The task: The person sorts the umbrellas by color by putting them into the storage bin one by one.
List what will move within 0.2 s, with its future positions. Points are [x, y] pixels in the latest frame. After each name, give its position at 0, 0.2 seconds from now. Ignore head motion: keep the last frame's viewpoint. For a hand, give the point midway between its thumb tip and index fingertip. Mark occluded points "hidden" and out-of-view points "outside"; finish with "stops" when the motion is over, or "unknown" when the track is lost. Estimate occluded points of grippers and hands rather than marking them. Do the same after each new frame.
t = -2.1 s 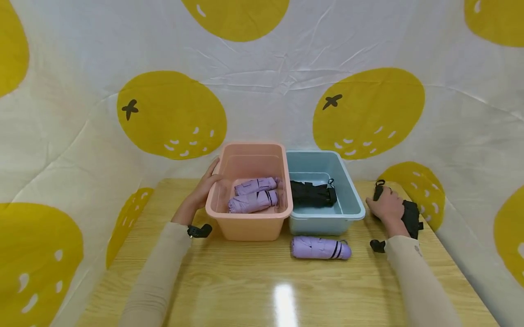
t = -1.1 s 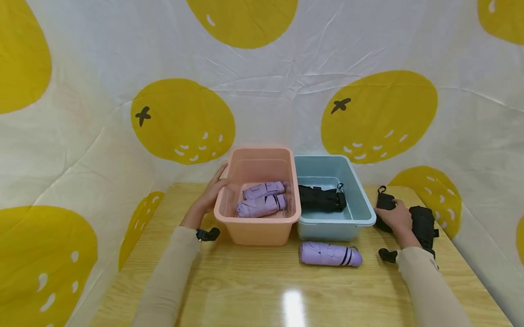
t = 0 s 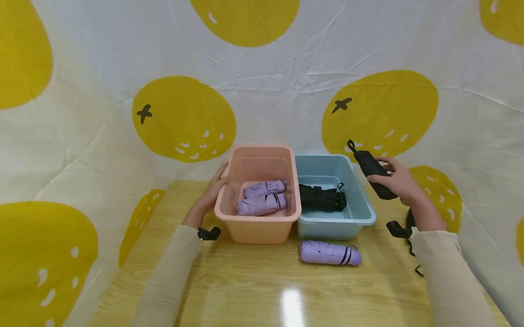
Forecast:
black folded umbrella in sleeve: [375, 174] [360, 168]
right hand: [373, 167] [358, 163]

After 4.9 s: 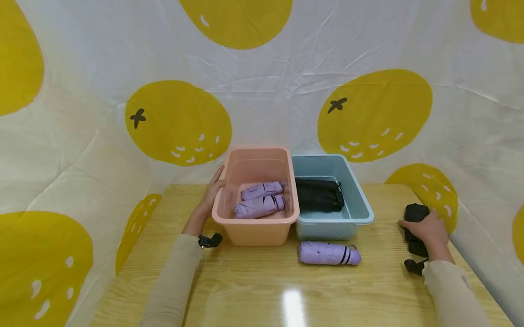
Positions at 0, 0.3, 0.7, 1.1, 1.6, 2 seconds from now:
black folded umbrella with wrist strap: [417, 227] [405, 223] [400, 223] [395, 219] [396, 200] [375, 180]
right hand: [421, 218] [405, 215] [397, 216] [391, 211] [390, 193] [366, 177]

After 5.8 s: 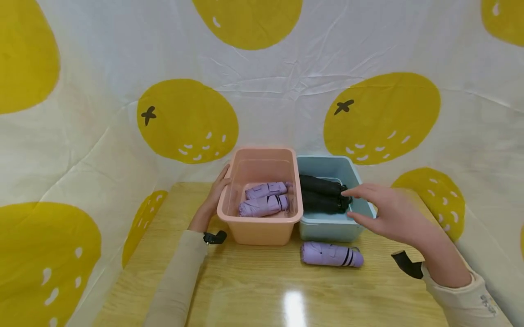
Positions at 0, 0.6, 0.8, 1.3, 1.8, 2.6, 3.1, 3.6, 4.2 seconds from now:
purple folded umbrella with black stripes: [332, 255] [330, 255] [330, 255] [330, 259] [349, 268] [392, 253] [394, 230] [393, 205] [369, 162]
right hand: [344, 209] [324, 253] [321, 256] [317, 261] [337, 268] [381, 245] [385, 219] [386, 193] [359, 153]

